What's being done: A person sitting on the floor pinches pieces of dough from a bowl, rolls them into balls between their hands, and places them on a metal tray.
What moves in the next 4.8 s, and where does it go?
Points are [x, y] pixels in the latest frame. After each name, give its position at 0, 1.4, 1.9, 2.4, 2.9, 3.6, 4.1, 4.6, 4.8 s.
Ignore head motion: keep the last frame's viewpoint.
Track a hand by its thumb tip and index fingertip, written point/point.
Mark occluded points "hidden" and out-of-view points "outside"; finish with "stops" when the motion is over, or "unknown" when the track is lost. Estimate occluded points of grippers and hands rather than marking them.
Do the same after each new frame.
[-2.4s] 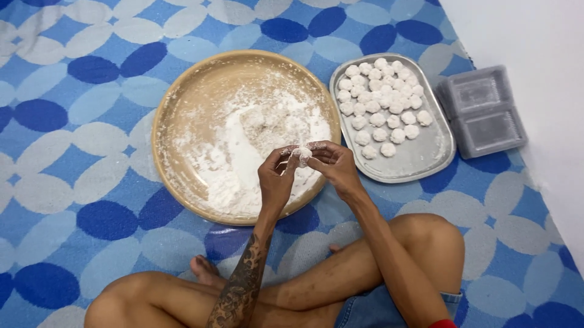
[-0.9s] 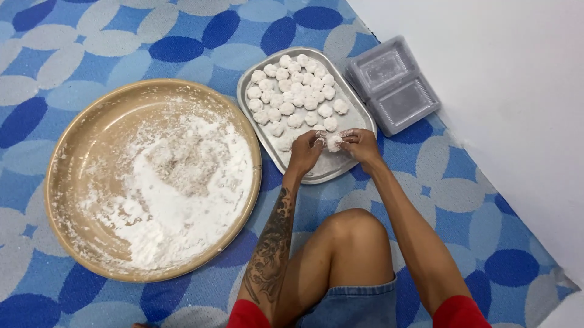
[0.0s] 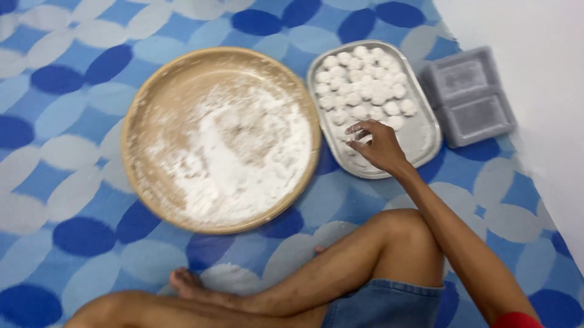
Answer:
large beige dough lump: [253, 133] [253, 133] [264, 135] [261, 135] [258, 143] [262, 146] [265, 152] [280, 155] [281, 150]
left hand: [278, 169]/[269, 152] [210, 151]/[204, 147] [246, 158]/[239, 146] [247, 151]/[235, 130] [259, 150]/[255, 133] [257, 152]/[253, 137] [264, 160]/[257, 147] [270, 171]/[278, 156] [277, 176]/[279, 155]
right hand: [352, 144]/[347, 133] [271, 131]/[268, 120] [272, 112]/[264, 101] [263, 126]/[262, 112] [259, 141]/[252, 129] [271, 144]/[265, 126] [265, 156]/[274, 139] [286, 174]/[292, 156] [283, 171]/[288, 154]

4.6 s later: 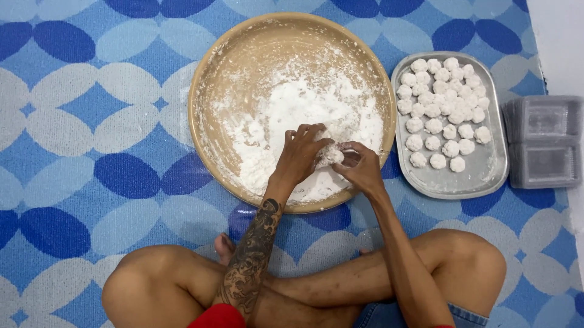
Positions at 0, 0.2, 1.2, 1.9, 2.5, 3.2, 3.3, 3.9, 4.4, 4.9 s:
large beige dough lump: [330, 144] [334, 139] [338, 144] [344, 146] [325, 145] [330, 146] [331, 145] [321, 149] stops
floured dough ball: hidden hidden [381, 161] [380, 164] [371, 166] [376, 155] [357, 168] [335, 181] [319, 177] [310, 179]
left hand: [316, 158]/[329, 144] [322, 165]/[331, 144] [321, 157]/[327, 147] [338, 161]/[333, 136] [351, 186]/[360, 166] [334, 163]/[341, 141] [320, 152]/[327, 130] [281, 152]/[288, 141] [280, 160]/[287, 147] [272, 173]/[272, 161]
right hand: [332, 165]/[341, 147] [330, 162]/[339, 145] [371, 168]/[375, 155] [375, 170]/[371, 159] [369, 174]/[369, 159] [371, 164]/[372, 151] [351, 176]/[353, 160] [333, 186]/[332, 173] [314, 184]/[314, 170] [310, 185]/[307, 177]

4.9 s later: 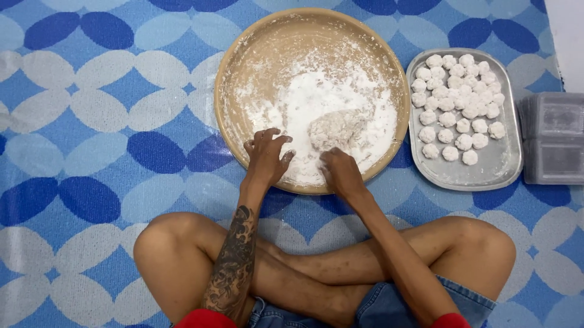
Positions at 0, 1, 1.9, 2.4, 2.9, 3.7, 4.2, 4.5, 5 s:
floured dough ball: [324, 165] [313, 164] [310, 166] [309, 161] [310, 159] [307, 161] [306, 158] [309, 162] [312, 161]
right hand: [323, 170]/[321, 162] [313, 171]/[311, 167] [308, 172]/[308, 165] [306, 162]/[306, 160] [308, 162]/[306, 156] [305, 166]/[305, 161] [305, 165]/[303, 159] [310, 164]/[310, 160] [313, 161]/[310, 159]

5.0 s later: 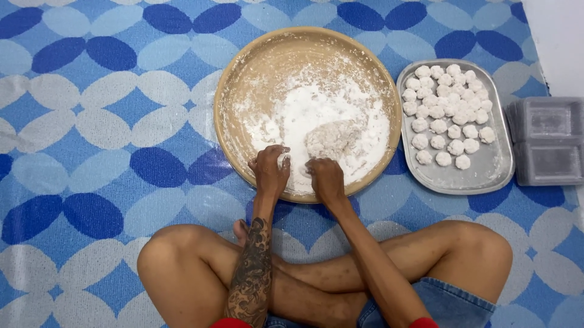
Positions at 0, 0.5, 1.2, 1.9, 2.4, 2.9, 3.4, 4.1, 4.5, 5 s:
floured dough ball: [309, 169] [308, 170] [315, 162] [334, 160] [329, 176] [328, 167] [332, 163] stops
left hand: [287, 160]/[288, 152] [287, 159]/[288, 152] [307, 162]/[310, 153] [333, 166]/[330, 155] [310, 159]/[313, 149] [322, 172]/[326, 161] [328, 169]/[323, 155] [332, 167]/[329, 158] stops
right hand: [310, 170]/[308, 168] [309, 173]/[305, 168] [315, 171]/[321, 155] [335, 166]/[342, 157] [326, 180]/[324, 171] [333, 171]/[339, 159] [336, 166]/[340, 162] [336, 168]/[343, 156] [337, 168]/[344, 156] [340, 166]/[344, 162]

